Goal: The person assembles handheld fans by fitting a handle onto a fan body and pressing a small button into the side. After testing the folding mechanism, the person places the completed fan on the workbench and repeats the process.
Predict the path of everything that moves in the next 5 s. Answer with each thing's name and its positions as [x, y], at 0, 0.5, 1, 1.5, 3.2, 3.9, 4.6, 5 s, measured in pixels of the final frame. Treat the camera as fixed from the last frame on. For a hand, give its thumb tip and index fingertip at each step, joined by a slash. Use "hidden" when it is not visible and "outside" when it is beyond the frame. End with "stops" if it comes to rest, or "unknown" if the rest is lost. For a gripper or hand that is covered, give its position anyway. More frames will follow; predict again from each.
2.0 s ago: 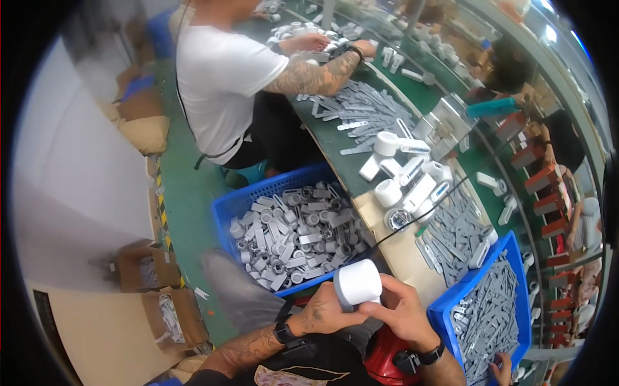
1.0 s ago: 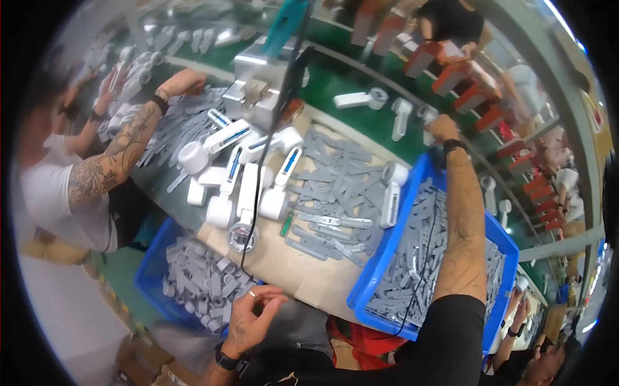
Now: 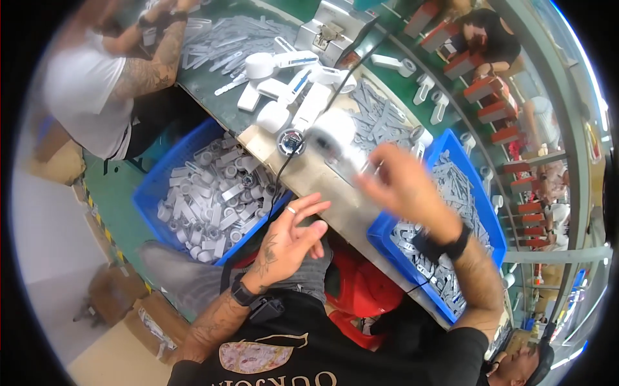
white handheld fan: [339, 143] [254, 212] [239, 206] [238, 217] [221, 226] [237, 216] [240, 222] [258, 234]
gray plastic strip: hidden hidden [324, 225] [271, 233] hidden hidden hidden hidden
left hand: [321, 226]/[319, 205] [270, 227]/[273, 211] [254, 226]/[260, 200] [260, 238]/[260, 209] [236, 234]/[239, 218] [265, 243]/[255, 209] [275, 251]/[260, 213] [285, 271]/[277, 222]
right hand: [359, 179]/[372, 165] [363, 171]/[369, 166] [313, 231]/[332, 189] [281, 237]/[278, 226] [348, 118]/[350, 116] [284, 244]/[274, 226] [271, 256]/[272, 210] [268, 267]/[261, 225]

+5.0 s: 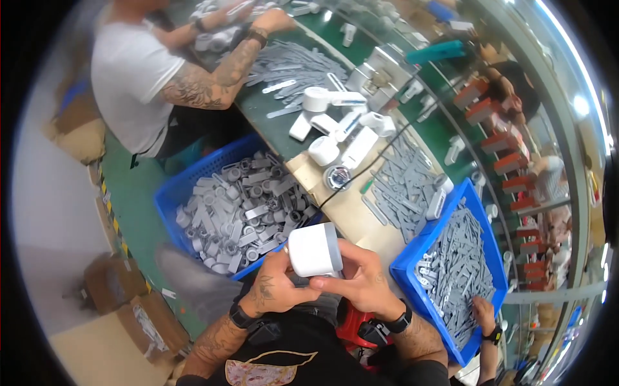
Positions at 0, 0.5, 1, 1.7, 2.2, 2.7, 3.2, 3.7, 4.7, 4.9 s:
white handheld fan: [316, 254] [354, 240] [468, 148] [449, 129] [424, 123] stops
white handheld fan: [350, 158] [350, 158] [350, 158] [357, 137] [268, 187] [296, 225] [299, 225] [297, 224] [279, 244] [273, 243]
gray plastic strip: hidden hidden hidden hidden hidden [363, 230] [315, 252] [313, 244] hidden hidden
left hand: [320, 291]/[318, 246] [333, 277]/[333, 242] [380, 229]/[381, 198] [361, 152]/[348, 129] [244, 220]/[251, 194] [282, 252]/[298, 224] [304, 253]/[301, 221] [311, 253]/[306, 227] [293, 264]/[292, 237] [285, 262]/[280, 236]
right hand: [314, 284]/[309, 247] [331, 277]/[326, 239] [454, 165]/[460, 163] [441, 136]/[443, 134] [393, 168]/[398, 168] [368, 242]/[369, 222] [323, 269]/[322, 248] [329, 263]/[321, 243] [397, 209]/[400, 203] [389, 216]/[394, 207]

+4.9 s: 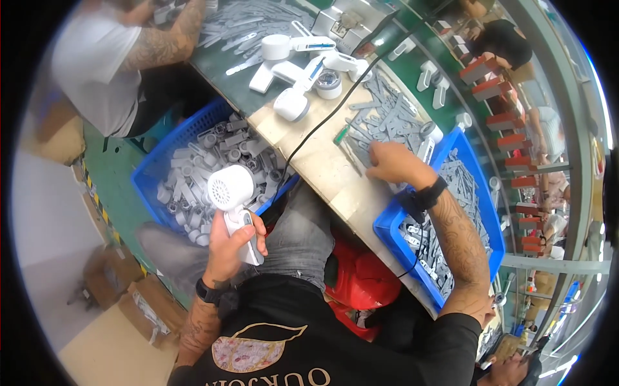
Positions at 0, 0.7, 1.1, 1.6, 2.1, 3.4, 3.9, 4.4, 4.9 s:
white handheld fan: [238, 207] [251, 211] [234, 193] [222, 203] [223, 202] [436, 80] [455, 107] [426, 71] [426, 71]
white handheld fan: [298, 94] [298, 94] [298, 94] [298, 94] [298, 94] [298, 94] [298, 94] [214, 98] [195, 204]
gray plastic strip: hidden hidden [345, 164] [281, 220] [278, 212] hidden hidden hidden hidden
left hand: [250, 227]/[246, 199] [237, 216]/[263, 205] [254, 215]/[257, 186] [272, 225]/[267, 191] [276, 225]/[270, 190] [306, 195]/[306, 165] [286, 127]/[270, 105] [186, 117]/[179, 101] [174, 204]/[188, 187]
right hand: [370, 168]/[376, 158] [375, 94]/[378, 91] [361, 163]/[372, 137] [301, 233]/[297, 217] [299, 227]/[285, 212] [433, 112]/[437, 106] [449, 122]/[454, 120] [366, 128]/[367, 125] [382, 108]/[385, 108]

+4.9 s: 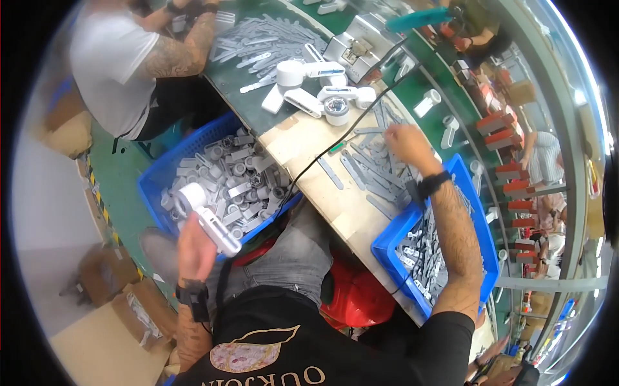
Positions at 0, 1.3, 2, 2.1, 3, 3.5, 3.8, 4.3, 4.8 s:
white handheld fan: [205, 215] [261, 208] [269, 226] [274, 238] [231, 225] [260, 205] [254, 205] [262, 223] [304, 208]
gray plastic strip: hidden [282, 232] [283, 255] [294, 276] hidden hidden hidden hidden hidden
gray plastic strip: hidden hidden hidden hidden hidden [287, 230] [279, 233] [285, 247] [326, 234]
left hand: [185, 213]/[199, 198] [274, 241]/[280, 207] [286, 260]/[290, 232] [289, 269]/[296, 244] [246, 237]/[245, 216] [269, 233]/[264, 201] [269, 238]/[266, 208] [279, 255]/[276, 221] [319, 237]/[313, 215]
right hand: [388, 136]/[390, 136] [288, 246]/[285, 228] [280, 258]/[286, 212] [281, 264]/[281, 219] [359, 169]/[364, 168] [294, 242]/[293, 219] [286, 247]/[278, 226] [278, 251]/[278, 215] [309, 251]/[321, 204]

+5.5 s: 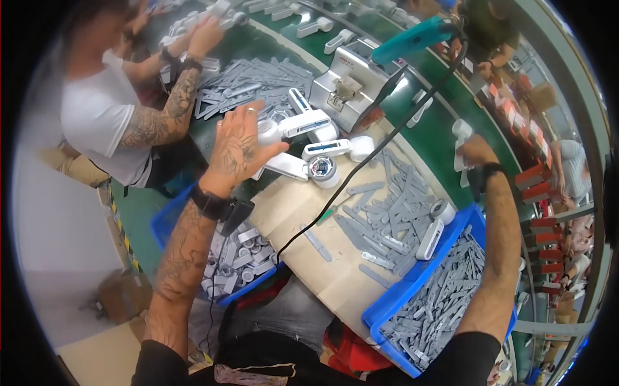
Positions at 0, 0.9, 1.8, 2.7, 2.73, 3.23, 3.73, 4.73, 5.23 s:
white handheld fan: [463, 141] [435, 149] [435, 149] [435, 149] [435, 149] [435, 149] [435, 149] [435, 149] hidden
white handheld fan: [288, 127] [241, 334] [239, 286] [245, 287] [244, 285] [245, 336] [242, 367] outside [245, 294]
left hand: [276, 143]/[259, 111] [240, 346]/[245, 321] [254, 315]/[257, 283] [264, 316]/[268, 287] [264, 317]/[268, 288] [268, 360]/[269, 340] [272, 384]/[267, 365] outside/[176, 378] [244, 303]/[264, 288]
right hand: [458, 151]/[462, 150] [398, 201]/[401, 188] [287, 328]/[271, 312] [293, 326]/[271, 311] [293, 325]/[272, 311] [254, 360]/[246, 333] outside/[242, 361] [353, 214]/[359, 209] [360, 239]/[361, 227]

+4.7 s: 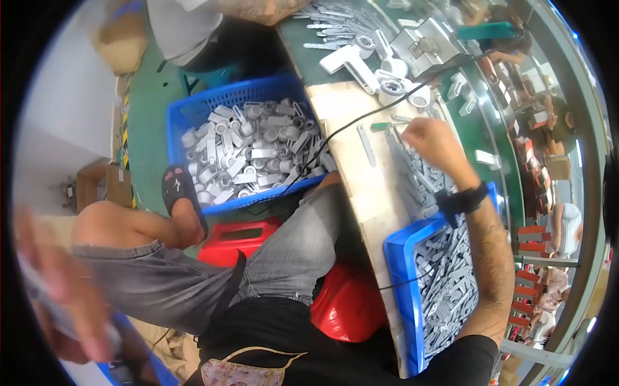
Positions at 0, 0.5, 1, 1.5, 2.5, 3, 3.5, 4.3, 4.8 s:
white handheld fan: [63, 304] [294, 150] [335, 146] [333, 166] [326, 102] [496, 147] [487, 144] stops
white handheld fan: hidden hidden hidden hidden hidden hidden hidden [338, 157] [297, 133]
gray plastic strip: hidden [415, 137] [353, 196] [351, 200] [346, 157] hidden hidden hidden hidden
left hand: [106, 268]/[146, 213] [278, 169]/[307, 161] [342, 195]/[339, 163] [353, 212]/[355, 185] [339, 159]/[343, 134] [277, 154]/[283, 152] [292, 166]/[296, 165] [344, 191]/[350, 175] [306, 162]/[319, 142]
right hand: [405, 135]/[410, 136] [421, 143]/[421, 137] [358, 220]/[357, 185] [368, 238]/[364, 202] [334, 181]/[352, 118] [491, 152]/[491, 161] [470, 152]/[482, 165] [413, 142]/[419, 146] [398, 160]/[404, 154]

